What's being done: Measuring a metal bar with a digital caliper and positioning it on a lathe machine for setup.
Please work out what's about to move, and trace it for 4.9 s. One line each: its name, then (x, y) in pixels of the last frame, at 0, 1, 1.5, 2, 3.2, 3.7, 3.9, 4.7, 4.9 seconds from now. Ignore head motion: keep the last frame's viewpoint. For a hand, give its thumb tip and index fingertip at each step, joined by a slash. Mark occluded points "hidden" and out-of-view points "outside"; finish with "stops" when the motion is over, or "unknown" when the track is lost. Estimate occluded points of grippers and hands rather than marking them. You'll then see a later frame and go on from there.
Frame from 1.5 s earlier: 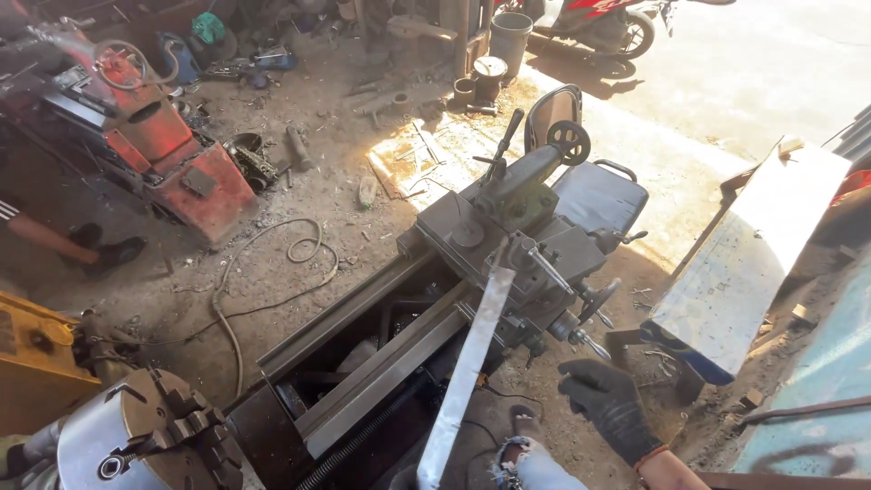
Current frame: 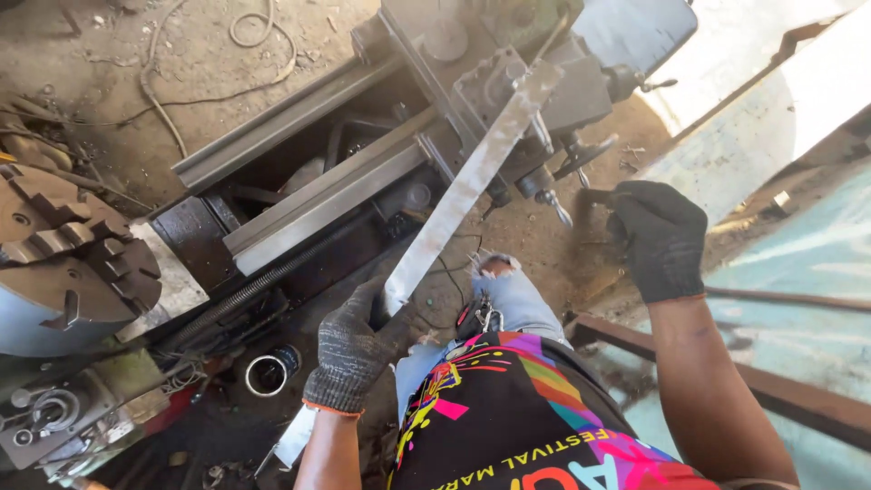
long flat metal bar: (408, 276) (425, 219) (414, 213) (413, 211) (465, 177) (486, 162) (499, 150) stops
small thin metal hand tool: (596, 196) hidden hidden hidden hidden (585, 92) (578, 105) hidden hidden
left hand: (412, 311)/(390, 282) (438, 235)/(413, 202) (432, 223)/(412, 193) (429, 220)/(405, 190) (476, 178)/(460, 154) (499, 166)/(482, 140) (512, 161)/(496, 136) (511, 148)/(497, 136) (517, 150)/(495, 141)
right hand: (617, 201)/(612, 191) (580, 82)/(574, 88) (566, 76)/(563, 88) (558, 74)/(565, 98) (569, 92)/(562, 89) (584, 106)/(573, 105) (589, 109)/(575, 98) (559, 106)/(554, 104) (560, 108)/(555, 108)

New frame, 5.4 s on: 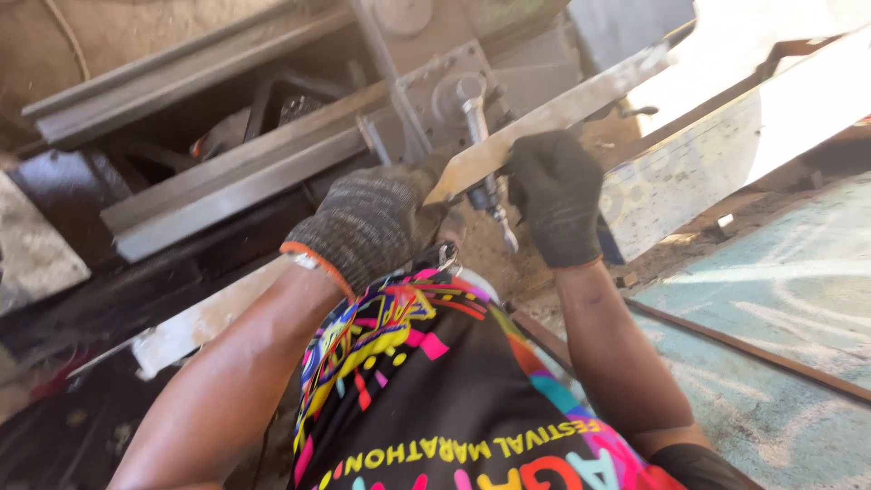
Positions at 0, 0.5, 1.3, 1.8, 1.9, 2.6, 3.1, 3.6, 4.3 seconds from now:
long flat metal bar: (438, 193) (455, 183) (439, 195) (441, 203) (438, 200) (469, 183) (493, 171) (495, 172) (501, 159)
left hand: (451, 201)/(439, 164) (554, 130)/(529, 101) (449, 213)/(436, 182) (459, 214)/(438, 184) (455, 212)/(438, 179) (479, 199)/(473, 155) (497, 190)/(490, 162) (489, 199)/(500, 145) (487, 195)/(501, 142)
right hand: (521, 152)/(513, 152) (517, 143)/(513, 143) (523, 155)/(519, 154) (521, 155)/(518, 155) (522, 158)/(519, 158) (545, 197)/(544, 188) (515, 177)/(517, 162) (519, 168)/(510, 176) (513, 177)/(510, 198)

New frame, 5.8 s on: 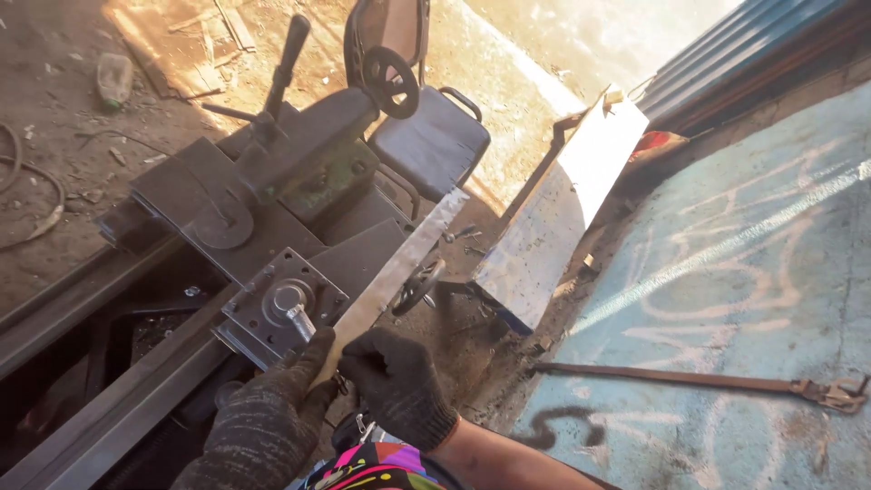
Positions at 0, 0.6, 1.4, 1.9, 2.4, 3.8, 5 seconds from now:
long flat metal bar: (333, 351) (340, 335) (331, 354) (345, 325) (337, 342) (334, 334) (474, 303)
left hand: (332, 387)/(329, 335) (333, 382)/(331, 333) (342, 373)/(332, 331) (324, 375)/(338, 329) outside/(228, 424) (271, 451)/(274, 392) (383, 439)/(364, 393)
right hand: (347, 359)/(347, 360) (344, 353)/(345, 357) (359, 344)/(359, 347) (351, 350)/(355, 349) (363, 341)/(364, 347) (323, 359)/(314, 370) (411, 347)/(416, 329)

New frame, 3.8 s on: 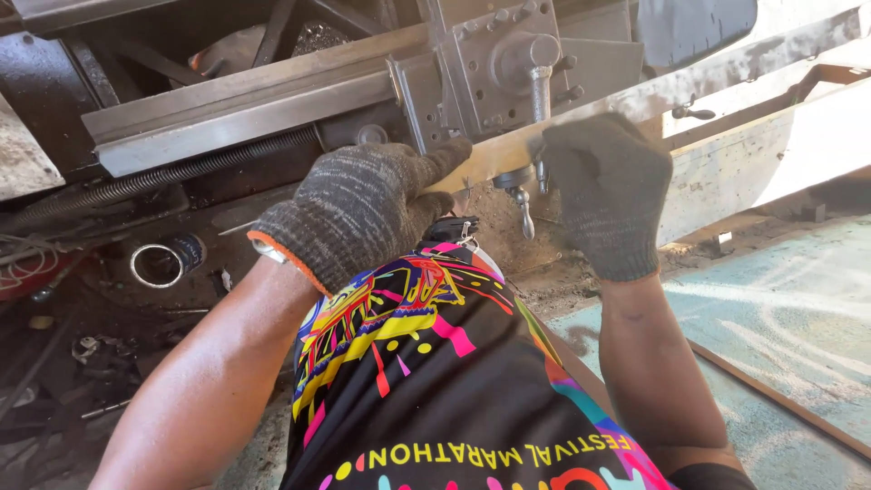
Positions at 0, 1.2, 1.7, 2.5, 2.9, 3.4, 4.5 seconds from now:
long flat metal bar: (572, 122) (832, 178) outside (637, 135) (575, 125) (560, 125) (545, 140)
left hand: (443, 201)/(464, 148) (591, 257)/(591, 201) (582, 253)/(577, 205) (462, 227)/(449, 175) (441, 205)/(440, 157) (442, 197)/(441, 157) (442, 199)/(451, 154)
right hand: (557, 140)/(540, 146) (624, 190)/(640, 176) (684, 199)/(689, 190) (602, 206)/(598, 200) (550, 173)/(546, 169) (525, 142)/(520, 151) (551, 152)/(532, 162)

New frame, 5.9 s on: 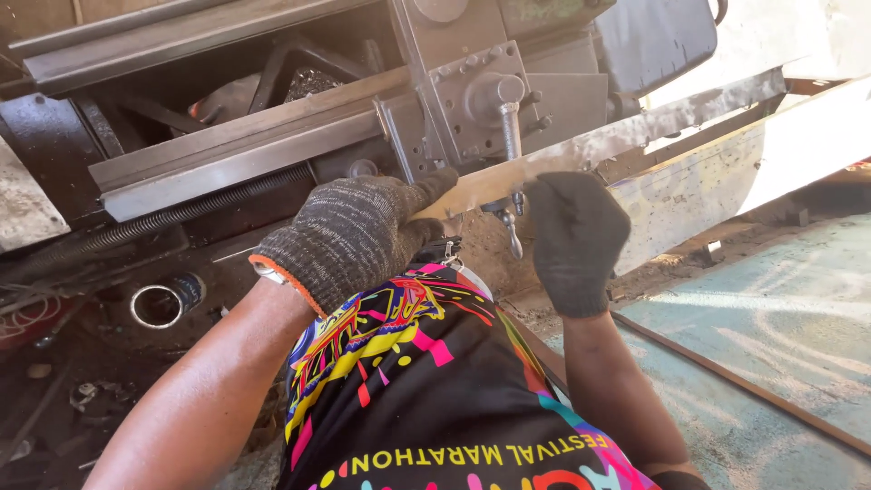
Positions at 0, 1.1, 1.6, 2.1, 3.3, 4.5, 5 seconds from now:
long flat metal bar: (538, 163) (539, 164) (519, 167) (525, 162) (520, 165) (525, 170) (524, 171)
left hand: (445, 223)/(440, 190) (484, 196)/(478, 177) (490, 191)/(481, 182) (489, 191)/(481, 183) (490, 196)/(472, 199) (500, 206)/(468, 213) (499, 216)/(469, 216)

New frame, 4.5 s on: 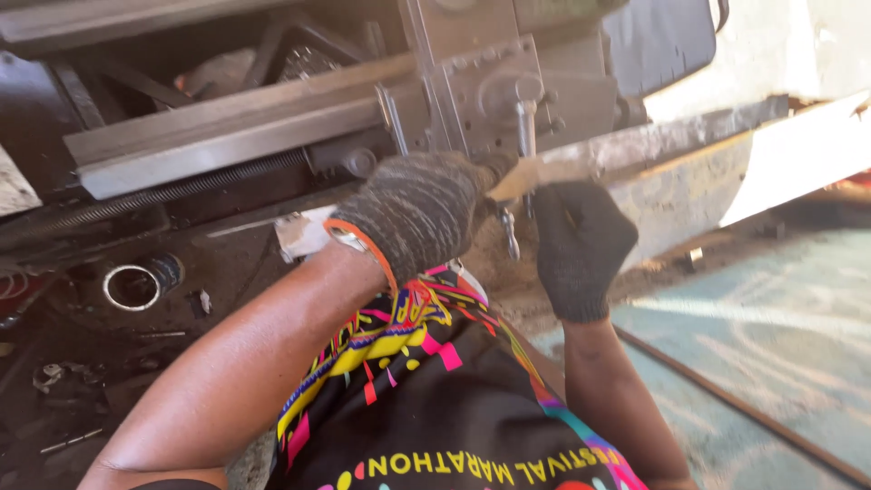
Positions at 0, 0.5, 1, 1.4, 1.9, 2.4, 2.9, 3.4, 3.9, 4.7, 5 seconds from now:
long flat metal bar: (542, 169) (539, 169) (543, 160) (541, 163) (539, 162) (538, 163) (539, 164) (540, 165) (579, 168) (617, 164) (584, 156)
left hand: (514, 203)/(479, 209) (510, 214)/(478, 211) (513, 190)/(476, 200) (512, 198)/(480, 200) (510, 207)/(483, 199) (510, 215)/(490, 200) (504, 220)/(493, 201) (497, 199)/(483, 186) (505, 213)/(514, 159) (452, 248)/(455, 190) (400, 256)/(398, 200)
right hand: (551, 183)/(546, 188) (549, 186)/(543, 194) (545, 181)/(540, 189) (545, 188)/(538, 205) (546, 185)/(545, 194) (544, 182)/(544, 192) (545, 182)/(543, 192) (552, 199)/(555, 207) (597, 181)/(588, 191) (594, 189)/(602, 196) (559, 212)/(554, 210)

